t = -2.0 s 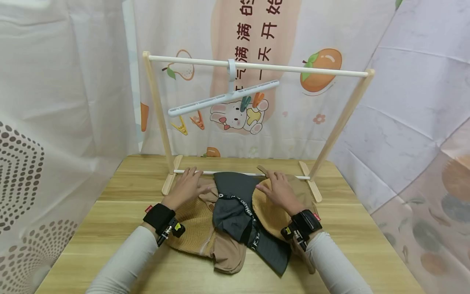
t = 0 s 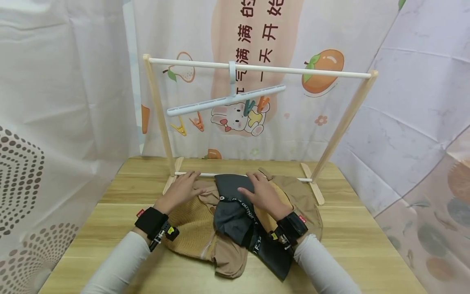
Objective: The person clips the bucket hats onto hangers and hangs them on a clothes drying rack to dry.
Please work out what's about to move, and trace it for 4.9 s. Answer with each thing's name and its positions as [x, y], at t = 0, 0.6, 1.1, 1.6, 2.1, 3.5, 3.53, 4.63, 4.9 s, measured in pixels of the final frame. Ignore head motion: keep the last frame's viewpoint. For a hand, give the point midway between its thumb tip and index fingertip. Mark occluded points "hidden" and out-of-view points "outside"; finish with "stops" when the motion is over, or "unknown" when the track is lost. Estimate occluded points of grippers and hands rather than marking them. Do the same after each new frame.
left hand: [206, 182] [206, 188] [205, 192] [201, 194] [199, 199] [192, 211] [192, 211] [190, 218] [190, 218]
right hand: [247, 182] [234, 187] [226, 191] [218, 195] [210, 203] [190, 225] [189, 225] [182, 258] [186, 258]

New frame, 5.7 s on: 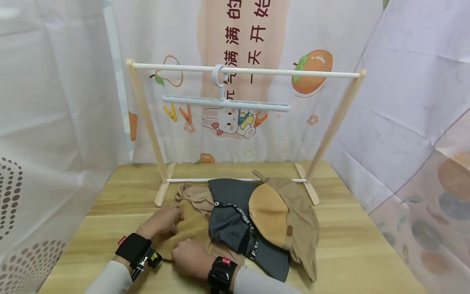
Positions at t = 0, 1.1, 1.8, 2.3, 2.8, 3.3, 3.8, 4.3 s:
tan bucket hat with woven straw panel: [195, 232] [195, 233] [194, 231] [195, 230] [195, 226] [195, 220] [194, 216] [192, 215]
left hand: [182, 229] [182, 231] [183, 231] [183, 230] [183, 228] [182, 223] [183, 220] [180, 216]
right hand: [182, 265] [180, 268] [178, 267] [178, 263] [177, 257] [178, 247] [179, 239] [179, 234]

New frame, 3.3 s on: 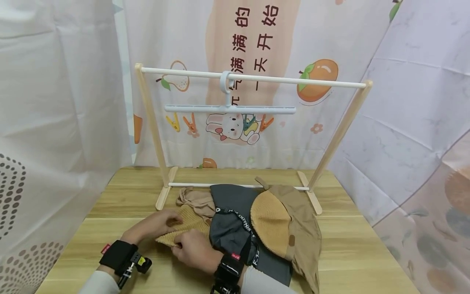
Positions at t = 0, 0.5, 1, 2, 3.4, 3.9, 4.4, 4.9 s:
tan bucket hat with woven straw panel: [196, 225] [195, 222] [193, 219] [190, 217] stops
left hand: [182, 228] [183, 225] [181, 221] [172, 212] [178, 213] [181, 210] [182, 207] [183, 206]
right hand: [178, 253] [179, 245] [179, 240] [183, 229] [187, 224] stops

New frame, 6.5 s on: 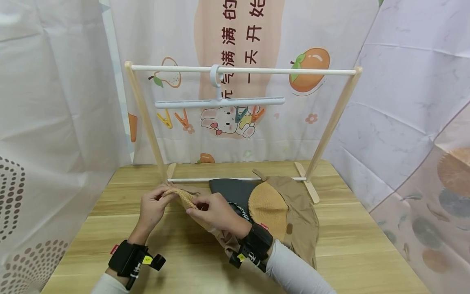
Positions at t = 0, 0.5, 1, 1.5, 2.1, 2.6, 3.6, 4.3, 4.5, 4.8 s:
tan bucket hat with woven straw panel: [192, 207] [194, 210] [195, 211] [195, 212] [194, 211] [194, 208] [191, 199] [198, 195] [200, 193] [205, 192]
left hand: [179, 192] [178, 188] [177, 186] [176, 183] [174, 178] [172, 172] [169, 158] [178, 157] [181, 156] [186, 155]
right hand: [191, 213] [191, 212] [191, 209] [189, 208] [189, 202] [187, 200] [184, 191] [195, 180] [198, 178] [205, 176]

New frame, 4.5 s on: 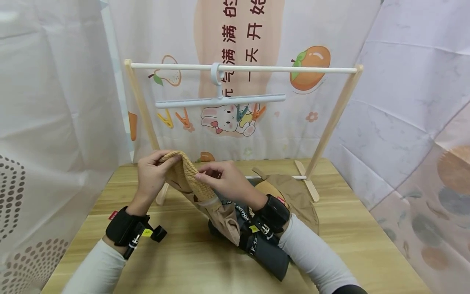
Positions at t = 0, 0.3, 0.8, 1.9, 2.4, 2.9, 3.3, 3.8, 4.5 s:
tan bucket hat with woven straw panel: [201, 193] [206, 191] [209, 191] [220, 186] [225, 183] [230, 178] [235, 175] [237, 169] [239, 163]
left hand: [182, 155] [187, 155] [194, 154] [203, 148] [211, 146] [218, 142] [224, 138] [227, 134] [230, 130]
right hand: [199, 177] [206, 175] [209, 172] [225, 159] [231, 154] [239, 148] [243, 145] [248, 137] [255, 130]

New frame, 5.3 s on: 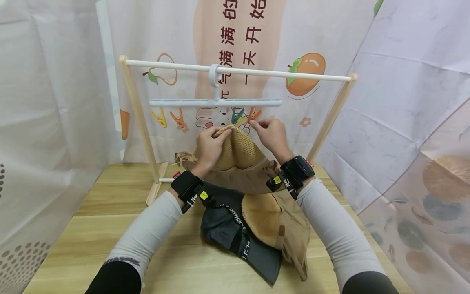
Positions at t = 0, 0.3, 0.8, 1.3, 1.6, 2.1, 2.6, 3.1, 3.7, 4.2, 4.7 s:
light blue hanger with colored clips: [217, 103] [217, 103] [217, 103] [217, 103] [217, 103] [217, 103] [218, 103] [212, 105] [209, 105] stops
left hand: [234, 128] [236, 127] [238, 124] [242, 124] [241, 123] [240, 125] [242, 127] [248, 128] [243, 123] stops
right hand: [256, 123] [257, 123] [260, 118] [258, 116] [257, 116] [255, 115] [255, 113] [252, 118] [248, 122] [251, 130] [254, 143]

